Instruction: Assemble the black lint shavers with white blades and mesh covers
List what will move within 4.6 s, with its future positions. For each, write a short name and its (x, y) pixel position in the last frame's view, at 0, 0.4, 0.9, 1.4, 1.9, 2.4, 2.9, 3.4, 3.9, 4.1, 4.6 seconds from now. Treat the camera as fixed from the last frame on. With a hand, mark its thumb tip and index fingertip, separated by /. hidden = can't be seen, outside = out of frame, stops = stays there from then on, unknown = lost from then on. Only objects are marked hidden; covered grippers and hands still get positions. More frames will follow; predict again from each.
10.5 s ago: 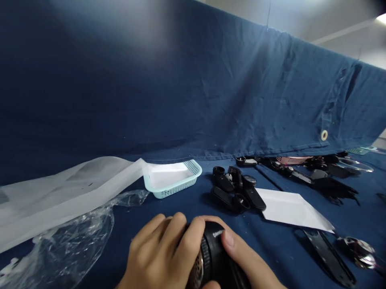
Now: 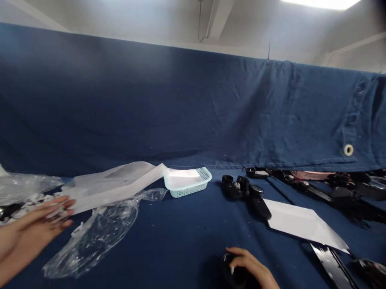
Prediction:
black lint shaver body: (236, 273) (239, 288) outside outside outside (237, 283) (232, 278) (233, 283) (233, 284) (233, 285) (235, 288)
white round blade: (127, 253) (175, 257) (195, 272) (208, 268) (221, 273) (244, 245) (240, 251) (235, 258) (234, 260) stops
right hand: outside/(228, 266) outside/(229, 240) (247, 266)/(238, 238) (249, 266)/(241, 244) outside/(215, 258) (249, 253)/(238, 234) (245, 262)/(234, 239) (240, 274)/(232, 253) (240, 258)/(236, 263) (242, 262)/(236, 263) (238, 266)/(237, 269)

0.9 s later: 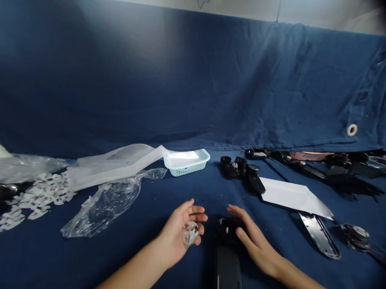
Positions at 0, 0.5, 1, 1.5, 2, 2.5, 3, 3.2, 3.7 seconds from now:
black lint shaver body: (228, 249) (228, 247) (228, 247) (225, 239) (223, 237) (223, 241) (224, 242) stops
white round blade: (190, 233) (201, 229) (212, 231) (234, 212) (231, 217) (227, 223) (225, 223) stops
left hand: (194, 198)/(203, 207) (197, 199)/(208, 208) (202, 199)/(214, 199) (220, 227)/(214, 207) (233, 246)/(225, 217) (230, 248)/(224, 217) (230, 248)/(225, 218) (229, 248)/(225, 218) (230, 247)/(222, 216)
right hand: (237, 229)/(230, 208) (238, 227)/(232, 211) (213, 249)/(207, 220) (238, 217)/(230, 204) (234, 225)/(227, 208) (230, 234)/(224, 219) (230, 222)/(227, 226) (233, 225)/(226, 226) (229, 228)/(228, 230)

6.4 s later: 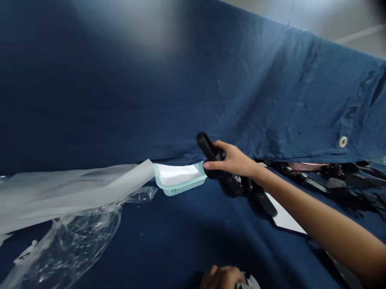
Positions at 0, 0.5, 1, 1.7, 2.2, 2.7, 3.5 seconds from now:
white round blade: hidden hidden (242, 282) outside outside outside outside
black lint shaver housing: (210, 154) (255, 209) (244, 217) (254, 217) stops
right hand: (203, 167)/(207, 154) (243, 218)/(253, 200) (268, 243)/(247, 220) outside/(259, 288) outside outside outside/(250, 272)

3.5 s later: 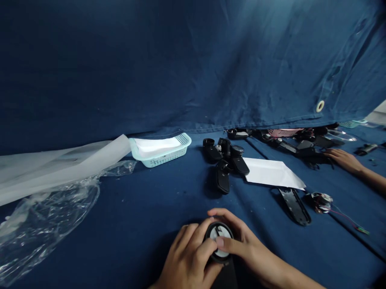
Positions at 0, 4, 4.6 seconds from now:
black lint shaver body: (221, 255) (217, 246) (217, 247)
right hand: (217, 244)/(211, 216) (216, 241)/(204, 217) (215, 238)/(202, 217)

